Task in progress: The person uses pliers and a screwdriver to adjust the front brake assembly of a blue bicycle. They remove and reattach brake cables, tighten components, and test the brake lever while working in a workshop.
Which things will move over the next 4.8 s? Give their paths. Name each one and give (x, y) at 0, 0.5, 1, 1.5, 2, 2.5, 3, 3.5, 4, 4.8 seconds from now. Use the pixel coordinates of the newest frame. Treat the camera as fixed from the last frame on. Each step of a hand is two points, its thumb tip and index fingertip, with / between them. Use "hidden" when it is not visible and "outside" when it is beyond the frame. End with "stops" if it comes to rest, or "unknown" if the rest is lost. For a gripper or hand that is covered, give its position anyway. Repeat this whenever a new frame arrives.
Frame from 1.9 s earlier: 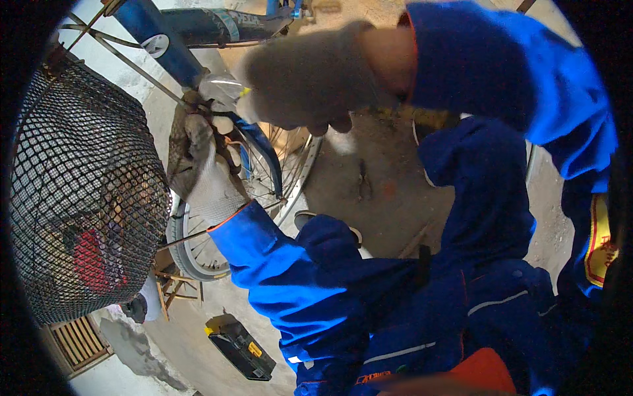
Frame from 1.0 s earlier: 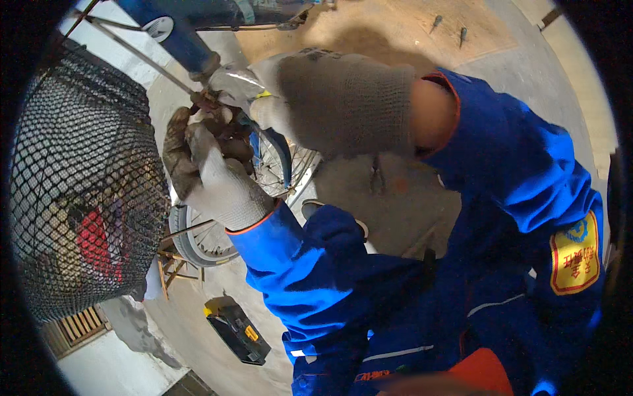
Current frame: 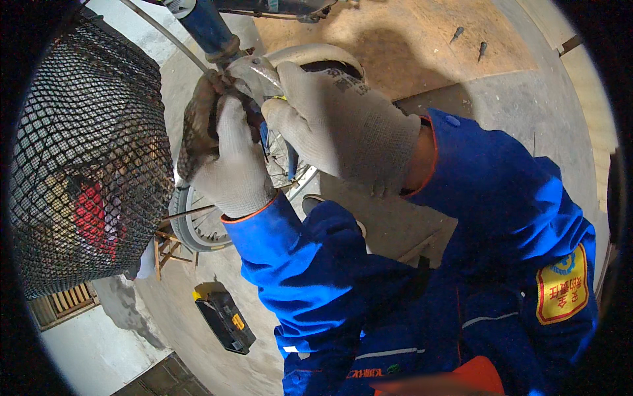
yellow-handled adjustable wrench: (277, 97) (279, 93) (322, 90) (274, 88) (268, 84) (257, 83) (257, 86) (299, 88) (288, 89) (284, 98)
left hand: (230, 98)/(220, 77) (241, 82)/(227, 67) (208, 101)/(200, 96) (203, 80)/(214, 84) (217, 84)/(226, 94) (208, 63)/(232, 86) (187, 76)/(221, 83) (184, 107)/(226, 99) (220, 102)/(216, 94) (220, 119)/(208, 92)
right hand: (276, 127)/(284, 107) (284, 120)/(282, 95) (314, 118)/(314, 111) (298, 123)/(304, 112) (291, 115)/(292, 99) (286, 131)/(281, 99) (304, 135)/(296, 115) (303, 124)/(303, 105) (301, 120)/(306, 110) (286, 131)/(289, 110)

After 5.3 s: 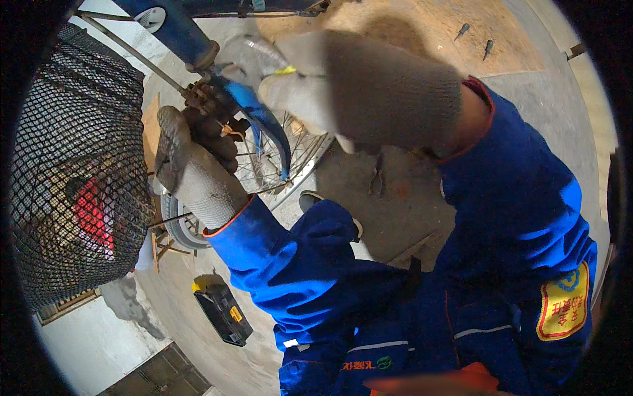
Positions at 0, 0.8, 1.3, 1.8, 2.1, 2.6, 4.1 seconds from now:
yellow-handled adjustable wrench: (285, 70) (439, 119) (435, 102) (466, 99) (464, 96) (494, 127) (383, 118)
needle-nose pliers: (377, 176) (377, 176) (377, 176) (377, 176) (377, 176) (377, 176) (303, 222)
left hand: (158, 110)/(195, 111) (230, 245)/(239, 227) (362, 167)/(360, 141) (394, 172)/(414, 138) (372, 169)/(365, 150) (353, 202)/(346, 184) (319, 239)/(310, 206)
right hand: (282, 113)/(279, 95) (298, 42)/(318, 50) (322, 29)/(358, 51) (420, 9)/(375, 8) outside/(426, 29) (484, 76)/(461, 85) (331, 66)/(313, 84)

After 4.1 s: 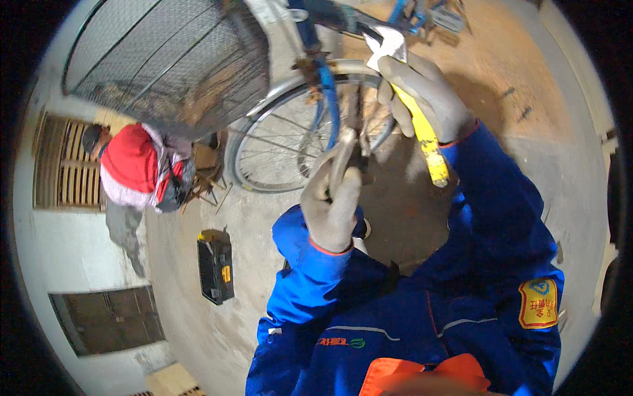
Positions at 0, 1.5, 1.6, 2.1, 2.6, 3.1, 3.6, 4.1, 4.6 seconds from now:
yellow-handled adjustable wrench: (410, 103) (360, 119) (358, 117) (358, 95) (358, 101) (359, 103) (360, 99) (358, 103) (359, 108)
needle-nose pliers: (349, 139) (288, 109) (289, 101) (295, 104) (300, 93) (303, 81) stops
left hand: (351, 172)/(350, 153) (313, 138)/(298, 107) (310, 129)/(298, 101) (309, 130)/(305, 105) (320, 117)/(308, 99) (325, 109)/(311, 90) (320, 118)/(312, 106) (323, 111)/(303, 97) (329, 104)/(309, 88)
right hand: (386, 64)/(374, 75) (322, 99)/(329, 82) (321, 101)/(326, 89) (328, 89)/(328, 68) (324, 85)/(327, 73) (328, 93)/(325, 70) (329, 92)/(326, 64) (329, 92)/(328, 75) (333, 96)/(332, 70)

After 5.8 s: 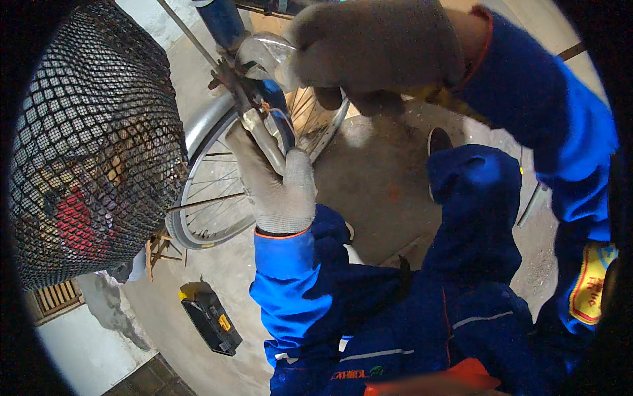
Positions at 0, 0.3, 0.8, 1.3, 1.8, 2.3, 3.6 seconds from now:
yellow-handled adjustable wrench: (371, 81) (388, 76) (364, 98) (376, 94) (352, 119) (285, 84) (391, 86)
left hand: (288, 153)/(249, 109) (292, 155)/(255, 112) (288, 153)/(251, 111) (292, 146)/(255, 110) (308, 125)/(266, 105) (305, 115)/(267, 110) (303, 148)/(267, 110)
right hand: (319, 107)/(309, 96) (336, 102)/(335, 97) (323, 103)/(308, 90) (334, 88)/(309, 74) (309, 107)/(293, 89) (286, 121)/(280, 101) (337, 106)/(332, 95)

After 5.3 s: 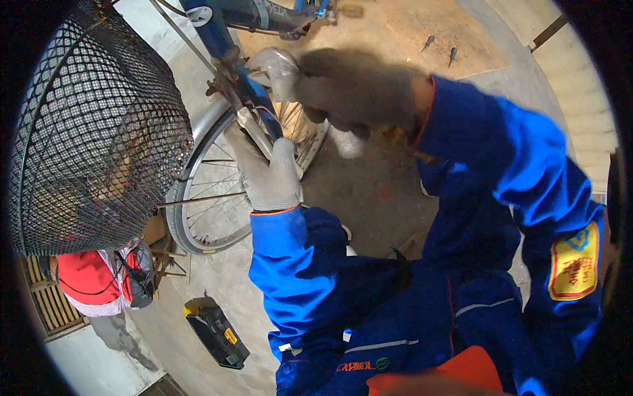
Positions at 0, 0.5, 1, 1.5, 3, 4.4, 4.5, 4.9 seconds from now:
yellow-handled adjustable wrench: (336, 104) (351, 56) (357, 77) (264, 96) (306, 149) (281, 143) (260, 151) (237, 136)
needle-nose pliers: (246, 119) (247, 121) (249, 123) (244, 125) (261, 163) (215, 159) (209, 161) (211, 163)
left hand: (281, 139)/(238, 109) (280, 142)/(243, 115) (282, 147)/(255, 120) (283, 145)/(249, 117) (290, 181)/(269, 161) (239, 175)/(222, 158) stops
right hand: (297, 98)/(301, 101) (288, 92)/(289, 95) (304, 101)/(300, 96) (260, 112)/(263, 87) (278, 151)/(284, 142) (231, 151)/(237, 143) (225, 146)/(226, 135) (248, 153)/(235, 136)

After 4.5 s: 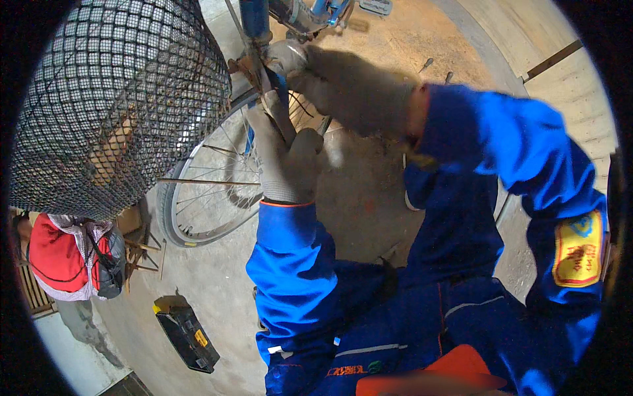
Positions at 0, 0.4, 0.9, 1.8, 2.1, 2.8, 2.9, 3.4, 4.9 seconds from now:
yellow-handled adjustable wrench: (341, 104) (303, 84) (366, 103) (369, 113) (307, 85) (396, 99) (401, 93) (346, 96) (408, 70)
needle-nose pliers: (271, 100) (271, 105) (276, 108) (281, 108) (287, 104) (295, 104) (297, 101) (304, 97) (312, 94)
left hand: (305, 131)/(288, 104) (302, 132)/(286, 106) (305, 136)/(291, 114) (315, 141)/(296, 113) (315, 136)/(296, 102) (325, 133)/(308, 101) (329, 131)/(312, 101) (328, 123)/(320, 97) (343, 122)/(329, 103)
right hand: (297, 87)/(296, 77) (311, 107)/(300, 83) (313, 91)/(304, 92) (302, 84)/(309, 97) (299, 105)/(299, 88) (344, 63)/(349, 89) (335, 66)/(346, 90) (317, 92)/(315, 73) (361, 75)/(342, 67)

